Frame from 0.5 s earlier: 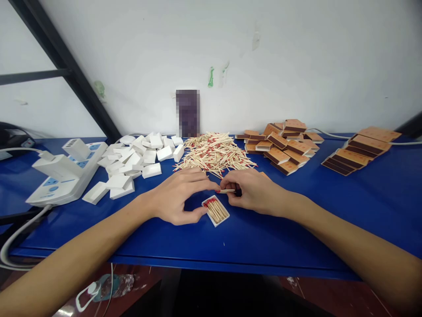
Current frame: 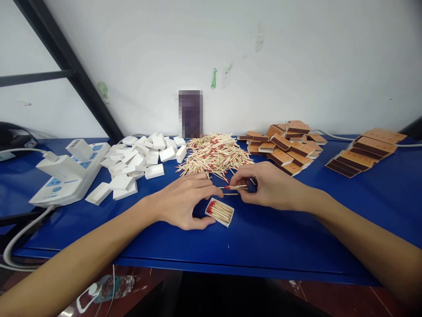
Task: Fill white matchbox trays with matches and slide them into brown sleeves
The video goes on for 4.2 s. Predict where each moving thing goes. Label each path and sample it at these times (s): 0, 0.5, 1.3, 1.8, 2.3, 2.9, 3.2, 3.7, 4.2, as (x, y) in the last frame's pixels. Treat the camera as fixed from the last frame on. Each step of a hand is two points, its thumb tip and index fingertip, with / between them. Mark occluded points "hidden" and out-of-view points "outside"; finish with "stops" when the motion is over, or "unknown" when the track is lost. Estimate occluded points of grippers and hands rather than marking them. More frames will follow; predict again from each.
brown matchbox sleeve: (270, 182) (270, 182) (270, 182) hidden hidden (263, 188) (261, 201) (248, 212) (237, 215)
small bunch of red-tipped matches: (236, 187) (221, 205) hidden hidden hidden hidden hidden hidden hidden
left hand: (214, 220)/(223, 199) (222, 225)/(214, 203) (221, 220)/(216, 205) (219, 217)/(226, 198) (218, 216)/(214, 197) (220, 219)/(221, 199) (221, 217)/(222, 198) (221, 226)/(229, 202) (228, 234)/(240, 196)
right hand: (242, 191)/(233, 192) (226, 206)/(218, 212) (228, 198)/(229, 201) (236, 190)/(238, 195) (236, 192)/(240, 195) (253, 178)/(262, 176) (258, 208)/(252, 196) (250, 222)/(245, 207) (239, 228)/(230, 211)

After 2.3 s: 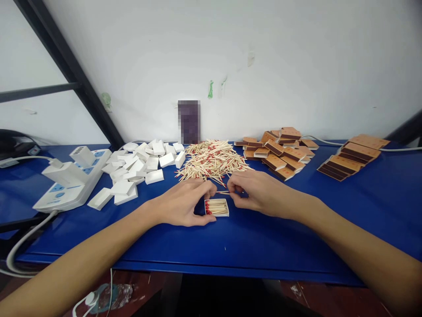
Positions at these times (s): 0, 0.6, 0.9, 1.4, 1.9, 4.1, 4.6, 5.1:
brown matchbox sleeve: hidden (259, 192) (257, 205) (244, 215) (234, 218) hidden hidden hidden
left hand: (216, 219)/(212, 201) (218, 222)/(218, 203) (218, 220)/(220, 202) (219, 229)/(226, 205) (225, 237)/(236, 199) unknown
right hand: (233, 196)/(236, 199) (249, 182)/(257, 180) (254, 211)/(249, 200) (247, 225)/(241, 210) (236, 231)/(227, 214) unknown

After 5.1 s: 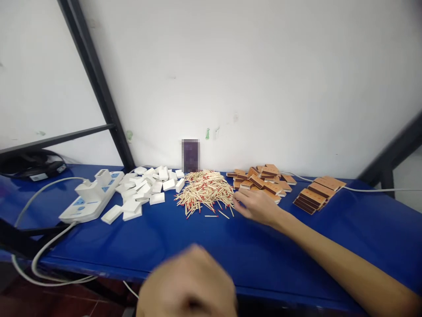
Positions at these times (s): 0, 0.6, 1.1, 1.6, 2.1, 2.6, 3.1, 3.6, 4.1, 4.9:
white matchbox tray: hidden hidden (179, 177) (194, 201) (216, 235) (216, 235) (216, 235) (216, 235) (216, 235) (217, 240)
brown matchbox sleeve: hidden (253, 193) (249, 202) (237, 239) (248, 236) (243, 236) hidden hidden hidden hidden
left hand: (236, 312)/outside (184, 183)/(181, 180) (182, 178)/(187, 171) (220, 224)/(231, 224) (218, 225)/(223, 218) (205, 213)/(207, 211) (212, 217)/(215, 213) (207, 213)/(212, 214) (209, 215)/(213, 221) (220, 258)/(210, 237)
right hand: (236, 201)/(236, 205) (252, 195)/(254, 189) (252, 206)/(249, 196) (245, 251)/(234, 241) (247, 244)/(238, 235) (236, 235)/(227, 230) (244, 223)/(234, 222) (230, 216)/(229, 220) (229, 219)/(224, 222) (225, 222)/(226, 223)

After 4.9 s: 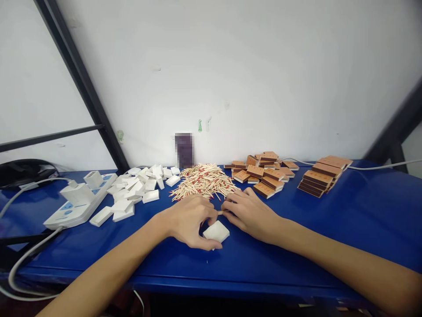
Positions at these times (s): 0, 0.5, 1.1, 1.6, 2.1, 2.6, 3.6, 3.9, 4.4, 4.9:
small bunch of red-tipped matches: (220, 212) (217, 219) (217, 219) (217, 217) (212, 218) stops
left hand: (220, 251)/(208, 230) (207, 213)/(201, 210) (205, 218)/(206, 219) (205, 212)/(209, 215) (205, 212)/(216, 217) (203, 220)/(208, 215) (204, 219)/(210, 218) (201, 218)/(204, 217) (205, 221)/(207, 220) (206, 220)/(210, 219)
right hand: (224, 213)/(226, 214) (224, 216)/(225, 220) (222, 216)/(226, 219) (224, 216)/(227, 218) (218, 217)/(222, 220) (222, 216)/(220, 215) (225, 216)/(217, 219) (224, 216)/(218, 218) (222, 218)/(218, 221) (222, 219)/(216, 220)

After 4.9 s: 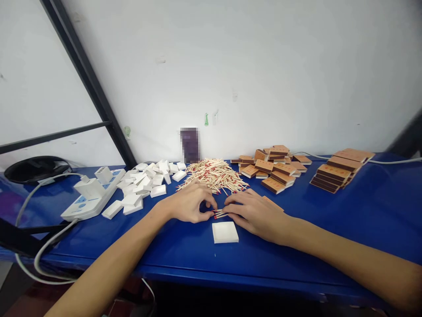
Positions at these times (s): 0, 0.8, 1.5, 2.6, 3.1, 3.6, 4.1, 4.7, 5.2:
left hand: (213, 214)/(217, 214) (212, 214)/(217, 213) (210, 207)/(217, 211) (210, 196)/(213, 195) (211, 197)/(214, 196) (211, 198)/(214, 200) (213, 199)/(215, 204) (220, 205)/(217, 203) (217, 201)/(218, 204)
right hand: (230, 213)/(224, 215) (230, 214)/(223, 215) (232, 214)/(223, 213) (241, 197)/(230, 196) (241, 197)/(234, 195) (239, 200)/(231, 198) (242, 202)/(226, 196) (238, 206)/(230, 203) (237, 207)/(223, 205)

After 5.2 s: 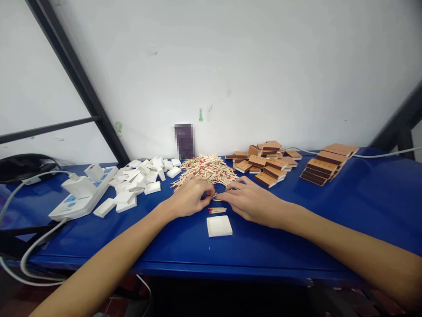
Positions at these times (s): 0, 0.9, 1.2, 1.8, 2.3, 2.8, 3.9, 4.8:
small bunch of red-tipped matches: (218, 210) (218, 210) (218, 210) (218, 210) (218, 210) (218, 210) (217, 204) (217, 200)
left hand: (211, 196)/(212, 199) (212, 200)/(213, 202) (212, 197)/(211, 199) (218, 198)/(218, 199) (215, 201)/(214, 203) (210, 202)/(214, 204) (219, 208)/(210, 203) (215, 205)/(211, 201)
right hand: (231, 202)/(218, 200) (231, 200)/(232, 201) (226, 200)/(230, 203) (235, 199)/(235, 201) (225, 200)/(220, 205) (228, 200)/(219, 196) (216, 206)/(214, 202) (219, 205)/(218, 203)

